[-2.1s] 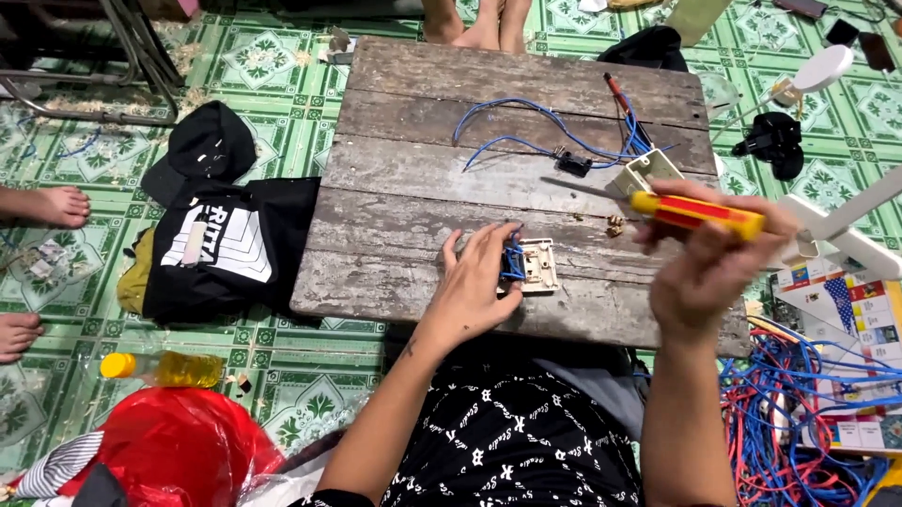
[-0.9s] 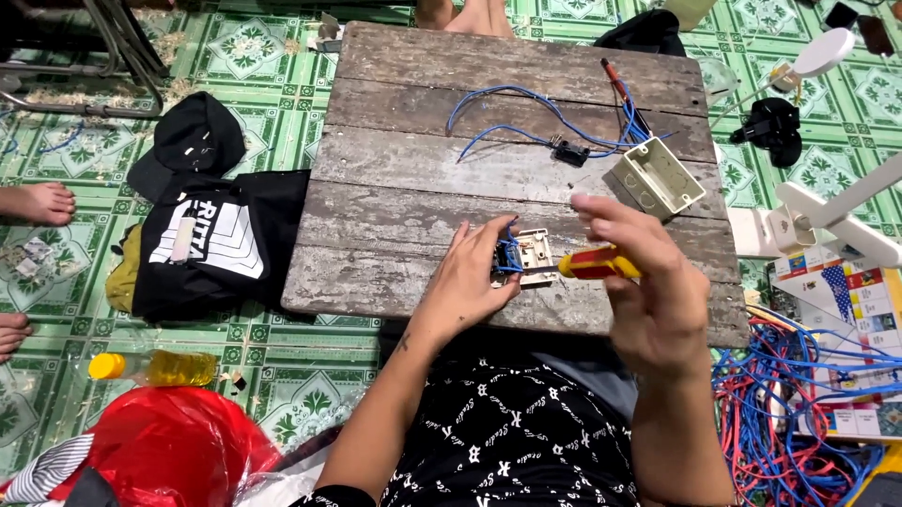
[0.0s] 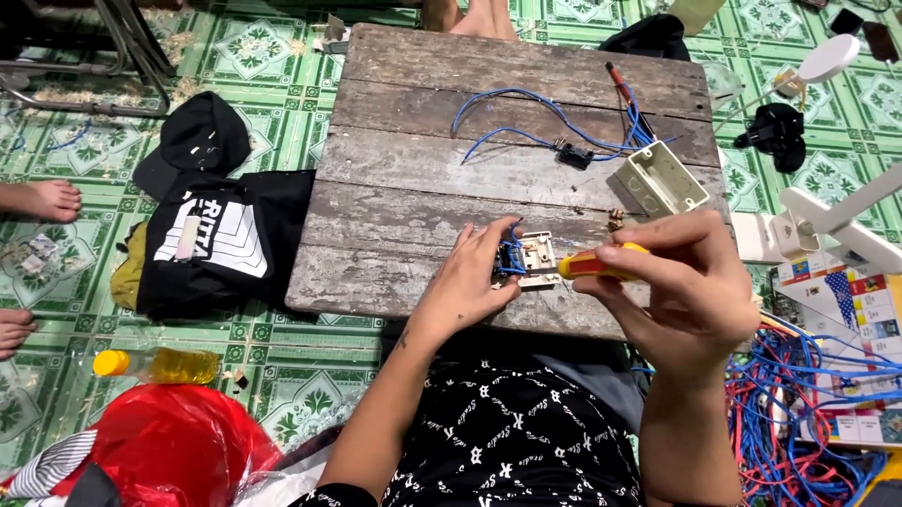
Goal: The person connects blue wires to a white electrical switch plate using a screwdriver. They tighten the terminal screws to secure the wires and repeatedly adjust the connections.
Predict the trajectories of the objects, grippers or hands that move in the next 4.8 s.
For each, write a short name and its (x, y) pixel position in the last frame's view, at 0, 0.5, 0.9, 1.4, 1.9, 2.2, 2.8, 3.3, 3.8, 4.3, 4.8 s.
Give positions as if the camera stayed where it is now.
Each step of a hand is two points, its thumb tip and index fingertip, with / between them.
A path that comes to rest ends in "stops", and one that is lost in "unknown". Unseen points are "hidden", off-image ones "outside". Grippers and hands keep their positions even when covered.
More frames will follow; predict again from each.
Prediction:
yellow and red screwdriver: (581, 265) (583, 259) (591, 258) (583, 251) stops
right hand: (573, 273)/(611, 246) (621, 257)/(619, 217) (589, 263)/(630, 213) (606, 254)/(615, 206) (585, 276)/(611, 204) (579, 256)/(619, 193) (585, 250)/(620, 192) (599, 240)/(601, 193) (593, 231)/(605, 194) (598, 236)/(614, 187) (617, 243)/(610, 192)

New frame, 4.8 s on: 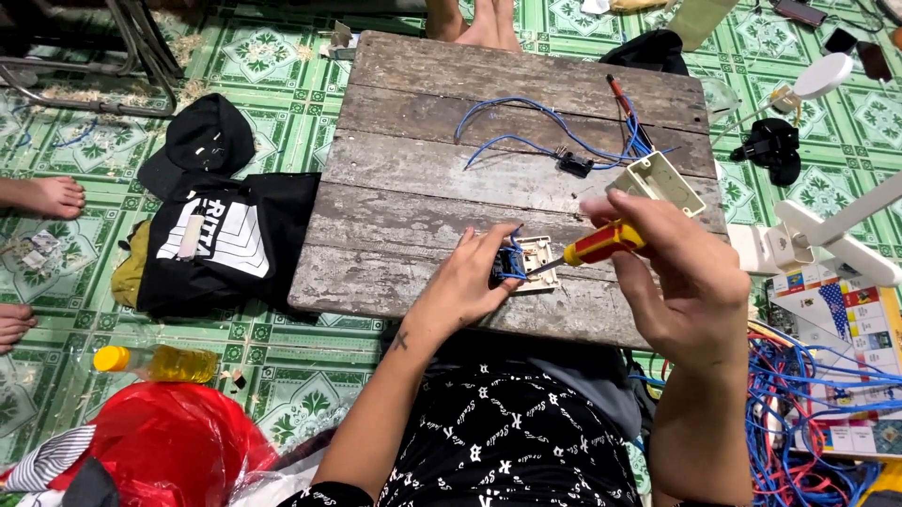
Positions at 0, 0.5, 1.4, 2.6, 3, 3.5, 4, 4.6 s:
yellow and red screwdriver: (585, 251) (595, 248) (586, 253) (592, 250) (640, 239) (618, 221) (609, 220) (577, 208)
right hand: (619, 245)/(613, 196) (648, 226)/(634, 186) (616, 240)/(604, 199) (593, 252)/(621, 204) (665, 230)/(708, 192) (635, 214)/(672, 179) (616, 220)/(678, 158) (581, 193)/(601, 132)

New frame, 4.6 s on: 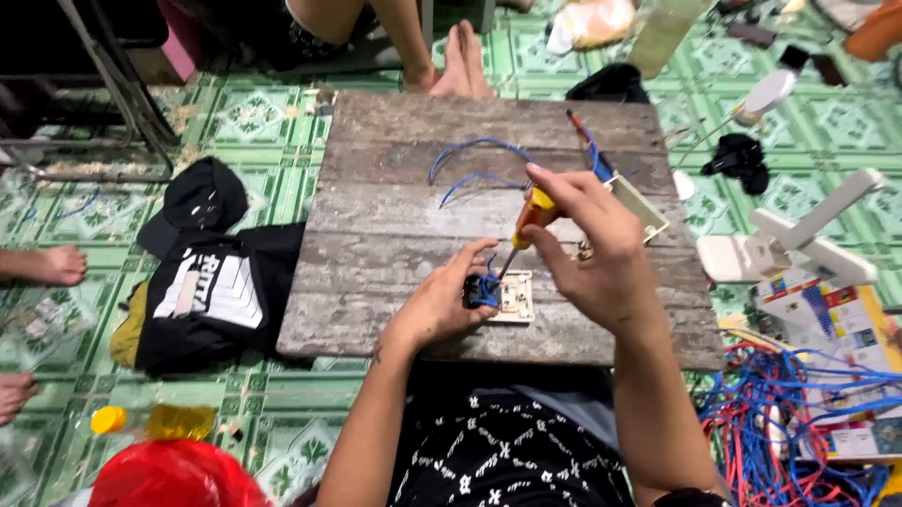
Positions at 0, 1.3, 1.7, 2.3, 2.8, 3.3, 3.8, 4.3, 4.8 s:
yellow and red screwdriver: (523, 237) (528, 237) (534, 237) (576, 241) (546, 246) stops
white switch plate with short blue wires: (490, 294) (483, 302) (488, 297) (492, 295) (500, 294) (496, 292) (490, 292) (496, 325) (520, 370)
left hand: (491, 316)/(496, 245) (485, 325)/(494, 250) (488, 325)/(494, 252) (497, 322)/(498, 249) (465, 307)/(477, 249) (481, 282)/(486, 267) (492, 331)/(472, 270) (490, 355)/(490, 300) (502, 395)/(523, 332)
right hand: (526, 223)/(531, 169) (535, 222)/(542, 178) (545, 216)/(558, 170) (610, 262)/(645, 257) (553, 273)/(556, 269) (506, 277)/(497, 270) (501, 285)/(494, 276) (520, 317)/(511, 300) (540, 346)/(528, 356)

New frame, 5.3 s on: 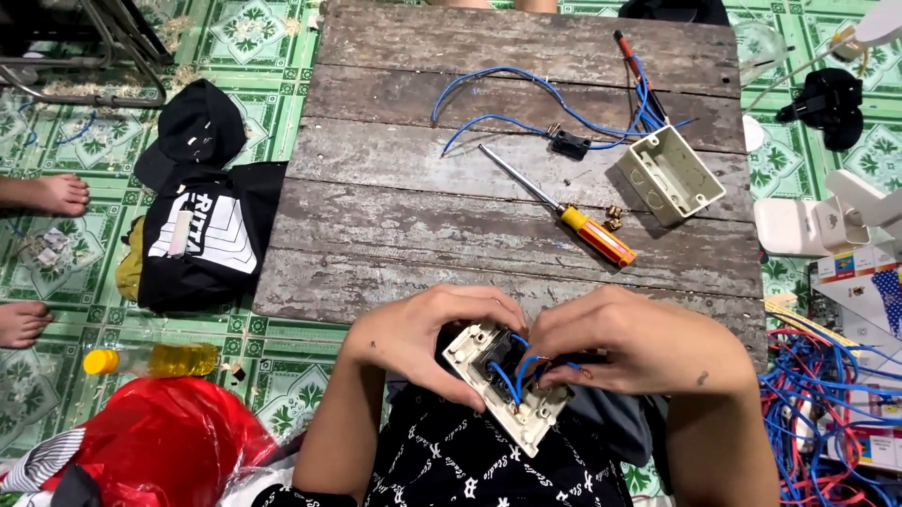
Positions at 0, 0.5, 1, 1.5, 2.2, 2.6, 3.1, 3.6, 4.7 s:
white switch plate with short blue wires: (507, 383) (522, 380) (508, 350) (516, 341) (517, 342) (516, 340) (517, 320) (523, 300) (517, 291)
left hand: (479, 411)/(520, 338) (497, 406)/(538, 331) (507, 372)/(553, 304) (500, 367)/(521, 267) (482, 369)/(515, 251) (489, 375)/(513, 257) (503, 356)/(507, 244) (513, 334)/(508, 230) (518, 332)/(497, 224)
right hand: (541, 389)/(531, 377) (559, 365)/(557, 363) (558, 338)/(552, 337) (553, 327)/(553, 318) (563, 322)/(549, 303) (575, 337)/(551, 314) (555, 330)/(551, 304) (562, 305)/(541, 283) (550, 268)/(547, 272)

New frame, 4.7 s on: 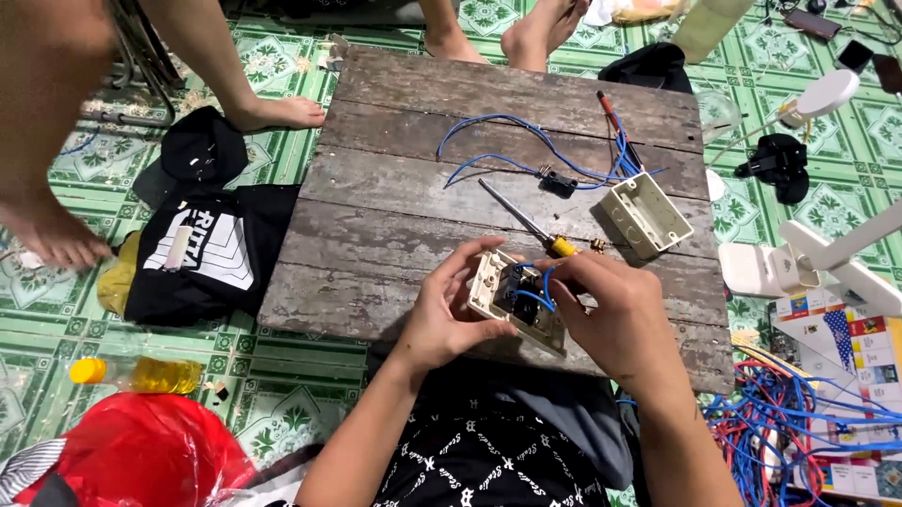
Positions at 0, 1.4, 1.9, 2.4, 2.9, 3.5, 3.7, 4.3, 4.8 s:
white switch plate with short blue wires: (520, 301) (489, 297) (476, 299) (476, 295) (502, 315) (506, 331) (515, 338) (498, 321) (508, 303)
small terminal screw: (557, 215) (557, 215) (560, 217) (562, 218) (578, 252) (541, 325) (536, 341) hidden hidden
left hand: (520, 339)/(503, 241) (483, 323)/(482, 256) (476, 311)/(474, 273) (477, 304)/(469, 268) (500, 335)/(490, 284) (494, 358)/(493, 300) (499, 370)/(492, 311) (507, 356)/(493, 298) (512, 335)/(496, 284)
right hand: (550, 281)/(548, 284) (487, 335)/(528, 251) (567, 279)/(580, 224) (564, 221)/(563, 216) (578, 257)/(578, 253) (546, 336)/(547, 331) (542, 354)/(542, 340) (515, 319)/(512, 310) (522, 293)/(515, 289)

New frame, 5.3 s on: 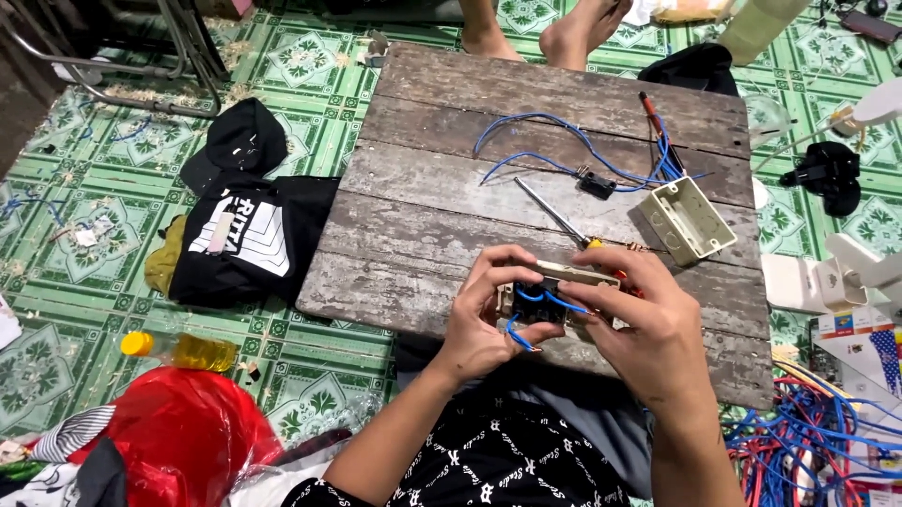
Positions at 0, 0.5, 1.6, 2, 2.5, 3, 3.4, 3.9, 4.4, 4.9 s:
yellow and red screwdriver: (579, 237) (579, 237) (584, 240) (665, 217) (703, 281) (708, 319) (696, 313) (690, 318) (573, 337) (659, 357)
white switch plate with short blue wires: (557, 297) (570, 306) (563, 306) (563, 312) (530, 266) (526, 260) (522, 261) (520, 266) (528, 270) (528, 270)
left hand: (557, 330)/(539, 279) (577, 344)/(567, 271) (567, 340)/(539, 292) (565, 342)/(552, 292) (535, 293)/(523, 252) (525, 282)/(518, 241) (528, 281)/(518, 239) (529, 284)/(523, 247) (562, 304)/(588, 326) (568, 348)/(585, 332)
right hand: (574, 298)/(560, 288) (583, 308)/(573, 292) (608, 277)/(625, 262) (699, 245)/(711, 234) (736, 322)/(753, 299) (743, 360)/(761, 326) (734, 355)/(750, 327) (729, 357)/(741, 331) (593, 386)/(610, 357) (702, 392)/(728, 380)

